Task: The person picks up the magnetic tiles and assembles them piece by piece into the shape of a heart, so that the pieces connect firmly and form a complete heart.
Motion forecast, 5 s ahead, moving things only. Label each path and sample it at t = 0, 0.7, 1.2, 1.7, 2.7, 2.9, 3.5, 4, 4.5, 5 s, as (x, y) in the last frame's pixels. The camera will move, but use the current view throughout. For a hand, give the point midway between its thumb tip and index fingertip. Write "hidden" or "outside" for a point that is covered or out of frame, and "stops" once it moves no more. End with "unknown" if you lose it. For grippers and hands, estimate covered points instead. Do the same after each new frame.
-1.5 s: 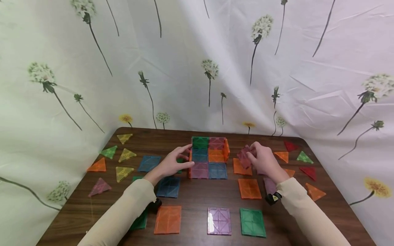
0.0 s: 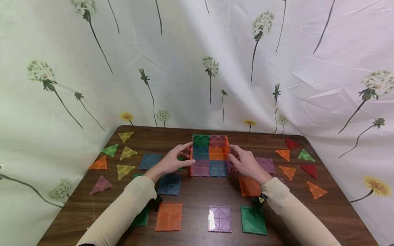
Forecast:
green square tile: (180, 160) (180, 160) (176, 162) (174, 155) (204, 151) (208, 158) (207, 166) (206, 168) (204, 170) (202, 171)
left hand: (185, 151) (173, 155) (168, 160) (168, 152) (194, 147) (200, 154) (200, 163) (201, 164) (198, 166) (196, 167)

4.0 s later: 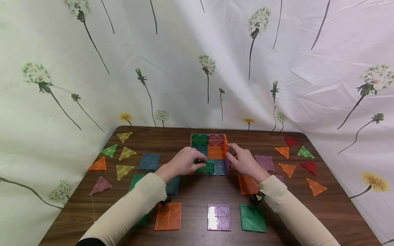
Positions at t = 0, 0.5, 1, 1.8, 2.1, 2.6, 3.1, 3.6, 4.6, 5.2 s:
orange square tile: hidden hidden hidden (238, 162) (239, 161) (250, 148) (234, 157) (219, 170) stops
left hand: (199, 164) (197, 165) (195, 166) (185, 153) stops
right hand: (218, 149) (218, 150) (218, 150) (230, 158) (231, 161) (240, 144) (225, 152) (208, 166) (208, 168) (220, 146)

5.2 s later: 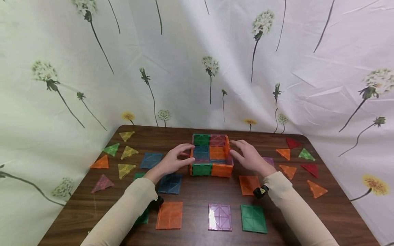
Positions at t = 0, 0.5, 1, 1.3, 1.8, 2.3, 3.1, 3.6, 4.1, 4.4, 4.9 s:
blue square tile: (151, 161) (151, 161) (154, 162) (155, 160) (184, 139) (203, 142) stops
purple square tile: (269, 162) (269, 162) (269, 162) (269, 162) (269, 162) (269, 162) (269, 162) (269, 162) (264, 163) (263, 163) (257, 150)
left hand: (186, 153) (177, 150) (147, 163) (149, 160) (178, 142) (197, 144) (191, 138) stops
right hand: (222, 146) (221, 148) (221, 148) (221, 148) (221, 148) (221, 148) (221, 148) (226, 146) (255, 164) (255, 165) (249, 151)

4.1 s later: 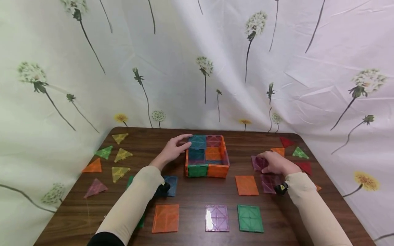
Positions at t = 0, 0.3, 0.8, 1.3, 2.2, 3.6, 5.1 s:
purple square tile: (259, 163) (259, 163) (253, 150) (237, 138) (214, 142) stops
left hand: (184, 139) (184, 139) (183, 139) (183, 139) (183, 140) (183, 138) (164, 187)
right hand: (251, 164) (251, 165) (244, 151) (226, 139) (206, 143) (204, 142) (213, 142)

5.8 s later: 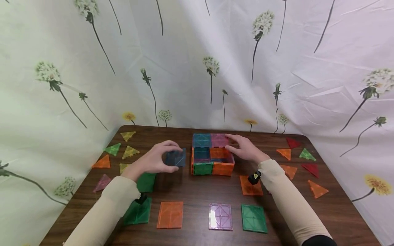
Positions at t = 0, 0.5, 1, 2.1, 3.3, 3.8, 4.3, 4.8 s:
green square tile: (203, 169) (203, 169) (203, 169) (203, 169) (203, 169) (203, 169) (203, 169) (205, 152)
orange square tile: (223, 169) (223, 169) (223, 169) (223, 169) (223, 169) (223, 169) (223, 169) (222, 153)
blue square tile: (202, 140) (202, 140) (202, 140) (202, 140) (202, 140) (202, 140) (202, 140) (205, 126)
purple square tile: (220, 140) (220, 140) (220, 140) (220, 140) (220, 140) (220, 140) (220, 140) (221, 127)
blue square tile: (175, 158) (202, 155) (204, 156) (203, 155) (203, 155) (203, 155) (203, 155) (205, 139)
orange square tile: (251, 187) (251, 187) (251, 187) (251, 187) (232, 154) (222, 155) (222, 154) (222, 139)
multicolored magnetic tile box: (212, 155) (212, 155) (212, 155) (212, 155) (212, 155) (212, 155) (212, 154) (213, 139)
left hand: (174, 161) (199, 157) (199, 157) (187, 148) (187, 148) (187, 148) (189, 152) (190, 142)
right hand: (218, 141) (218, 141) (218, 141) (229, 154) (223, 159) (213, 159) (216, 158) (217, 144)

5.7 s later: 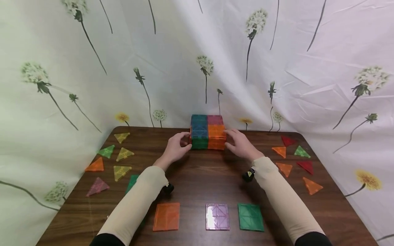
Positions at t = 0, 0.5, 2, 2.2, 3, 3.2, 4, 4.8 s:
yellow triangle tile: (121, 172) hidden (130, 165) (129, 164) (151, 157) (160, 154) (198, 156) (204, 159)
orange triangle tile: (285, 169) hidden (270, 153) (258, 153) (230, 163) (225, 162) (209, 162) (207, 163)
left hand: (183, 139) (150, 156) (125, 168) (126, 168) (147, 157) (157, 156) (194, 157) (199, 158)
right hand: (216, 137) (250, 148) (261, 156) (248, 154) (223, 162) (219, 161) (204, 163) (203, 163)

